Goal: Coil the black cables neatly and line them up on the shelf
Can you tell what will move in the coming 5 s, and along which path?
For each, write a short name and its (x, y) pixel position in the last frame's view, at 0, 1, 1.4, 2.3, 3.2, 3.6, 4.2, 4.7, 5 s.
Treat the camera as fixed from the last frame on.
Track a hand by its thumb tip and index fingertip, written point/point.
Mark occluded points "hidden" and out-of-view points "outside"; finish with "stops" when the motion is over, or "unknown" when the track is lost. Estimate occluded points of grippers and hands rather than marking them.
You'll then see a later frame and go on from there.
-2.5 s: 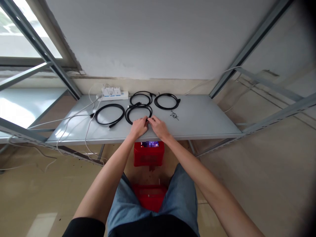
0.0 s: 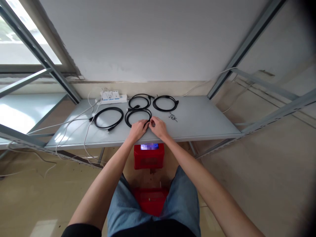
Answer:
left hand: (149, 123)/(149, 124) (142, 127)/(147, 118) (141, 126)/(146, 124) (143, 126)/(147, 126) (148, 127)/(148, 125) (149, 126)/(148, 125) stops
right hand: (151, 123)/(150, 124) (148, 123)/(147, 123) (152, 121)/(149, 122) (154, 123)/(149, 123) (153, 122)/(152, 124) (150, 122)/(152, 123) (151, 120)/(155, 123) (155, 120)/(157, 124) (156, 121)/(158, 123)

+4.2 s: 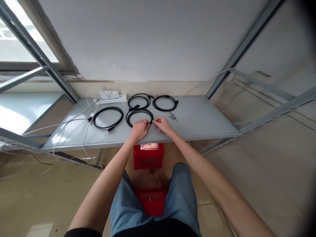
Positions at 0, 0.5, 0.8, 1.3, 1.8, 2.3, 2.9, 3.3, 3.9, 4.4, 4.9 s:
black twist tie: (152, 122) (151, 123) (152, 123) (152, 124) (154, 127) (154, 129) hidden hidden hidden hidden hidden
left hand: (149, 125)/(148, 125) (147, 124)/(147, 125) (148, 124)/(147, 125) (150, 126)/(148, 124) (151, 129)/(149, 128) (139, 132)/(140, 132) (150, 115)/(148, 114) (152, 112)/(150, 107) (151, 127)/(150, 123) (152, 123)/(150, 122) (145, 123)/(146, 124)
right hand: (152, 120)/(156, 123) (156, 120)/(158, 124) (157, 121)/(159, 122) (161, 122)/(158, 117) (162, 120)/(158, 117) (166, 122)/(161, 118) (177, 119)/(176, 115) (179, 120)/(176, 116) (178, 120)/(175, 118) (176, 119)/(175, 120) (177, 120)/(175, 121)

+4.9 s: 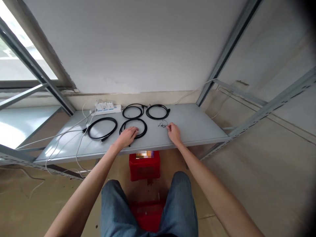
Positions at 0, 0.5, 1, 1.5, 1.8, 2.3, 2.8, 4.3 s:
coiled black cable: (133, 128) (134, 132) (134, 132) (125, 132) (125, 133) (126, 130) (127, 130) (131, 129)
black twist tie: (165, 126) (167, 123) (149, 125) (145, 124) (146, 121) (145, 122) (143, 126) (141, 130)
left hand: (138, 131)/(139, 132) (138, 135)/(139, 137) (145, 137)/(144, 135) (136, 134)/(136, 133) (135, 137)/(137, 133) (136, 136)/(136, 134) (139, 133)/(138, 134) (139, 134)/(140, 130)
right hand: (169, 127)/(167, 128) (170, 127)/(167, 128) (153, 131)/(148, 130) (152, 131)/(148, 129) (150, 132)/(147, 127) (150, 132)/(148, 127) (148, 131)/(142, 129) (144, 132)/(140, 132)

